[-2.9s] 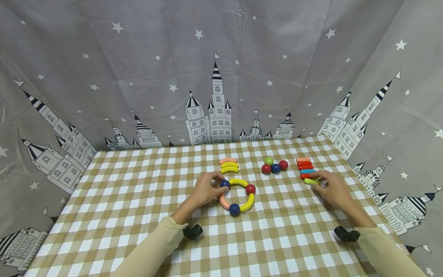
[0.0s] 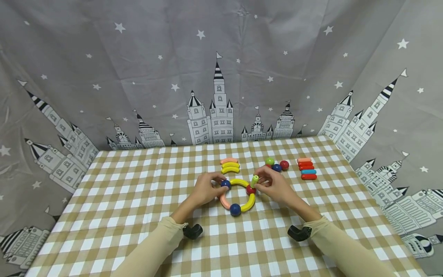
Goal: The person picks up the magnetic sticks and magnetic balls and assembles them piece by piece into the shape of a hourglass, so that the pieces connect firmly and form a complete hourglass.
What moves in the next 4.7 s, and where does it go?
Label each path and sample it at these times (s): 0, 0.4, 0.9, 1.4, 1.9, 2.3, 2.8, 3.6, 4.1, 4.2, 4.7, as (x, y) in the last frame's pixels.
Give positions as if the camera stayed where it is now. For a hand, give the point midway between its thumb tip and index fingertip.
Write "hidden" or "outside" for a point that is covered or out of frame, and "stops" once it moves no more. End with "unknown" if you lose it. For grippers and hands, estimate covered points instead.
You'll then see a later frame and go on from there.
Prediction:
light green magnetic stick: (254, 182) (253, 181) (249, 173) stops
red magnetic stick: (309, 177) (309, 177) (309, 177) (309, 177) (309, 177) (310, 176) (310, 179) (311, 180) (307, 182) (304, 182) (288, 182)
right hand: (245, 180) (243, 180) (239, 173) (249, 170) (292, 169) (301, 173) (299, 176) (298, 179) (293, 181) (291, 182) (277, 183)

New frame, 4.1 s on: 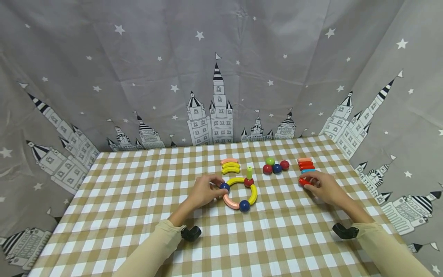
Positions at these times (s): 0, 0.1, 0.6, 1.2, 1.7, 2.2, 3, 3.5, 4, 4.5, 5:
light green magnetic stick: (249, 173) (249, 173) (249, 173) (249, 173) (249, 173) (249, 173) (249, 173) (249, 173) (238, 166) (231, 178) (231, 178)
red magnetic stick: (306, 182) (303, 182) (287, 183) (263, 189) (250, 195) (245, 197) (244, 199) (245, 199) (254, 187) (258, 183) (258, 184)
left hand: (218, 187) (219, 187) (219, 187) (219, 187) (219, 188) (218, 188) (219, 187) (219, 187) (220, 194) (227, 209) (220, 185)
right hand: (292, 181) (290, 182) (277, 183) (254, 189) (240, 195) (236, 196) (236, 199) (234, 201) (245, 190) (250, 186) (249, 187)

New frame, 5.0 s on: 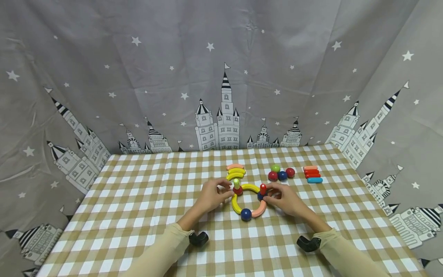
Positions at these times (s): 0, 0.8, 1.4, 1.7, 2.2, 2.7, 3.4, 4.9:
light blue magnetic stick: (315, 180) (315, 180) (315, 180) (315, 180) (315, 180) (315, 180) (313, 182) (290, 189)
right hand: (254, 193) (252, 190) (259, 187) (278, 182) (300, 177) (305, 180) (304, 183) (280, 189)

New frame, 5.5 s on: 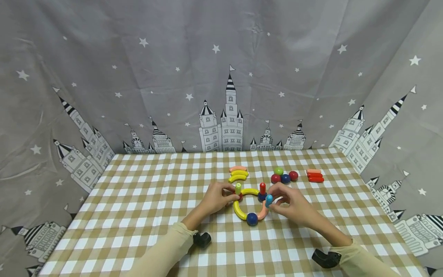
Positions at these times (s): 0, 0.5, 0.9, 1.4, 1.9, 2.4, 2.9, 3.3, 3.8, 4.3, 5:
light blue magnetic stick: (269, 201) (254, 211) stops
right hand: (259, 200) (246, 210) (244, 209) (245, 209) (266, 195) (283, 178) (284, 173) (284, 172) (284, 174) (287, 173) (281, 176)

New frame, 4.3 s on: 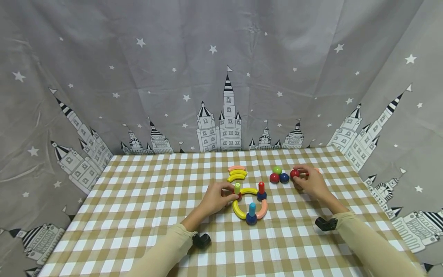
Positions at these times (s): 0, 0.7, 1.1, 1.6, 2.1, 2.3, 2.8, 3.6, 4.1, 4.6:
red magnetic ball: (295, 174) (290, 176) (279, 182) (262, 194) (254, 200) (254, 200) (252, 196) (251, 195) stops
right hand: (285, 172) (279, 175) (268, 182) (251, 194) (245, 202) (244, 202) (242, 195) (241, 194) (240, 192) (245, 189)

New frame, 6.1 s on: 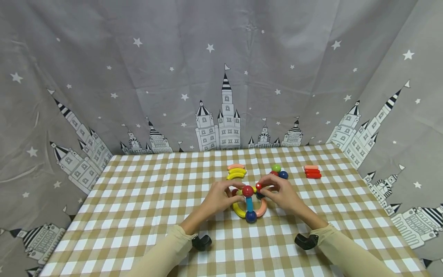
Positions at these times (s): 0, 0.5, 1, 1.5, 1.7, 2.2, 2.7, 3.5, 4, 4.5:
red magnetic stick: (259, 187) (259, 189) (254, 193) stops
right hand: (250, 187) (250, 189) (246, 194) (246, 194) (246, 194) (246, 194) (246, 193) (286, 174) (301, 173) (304, 175)

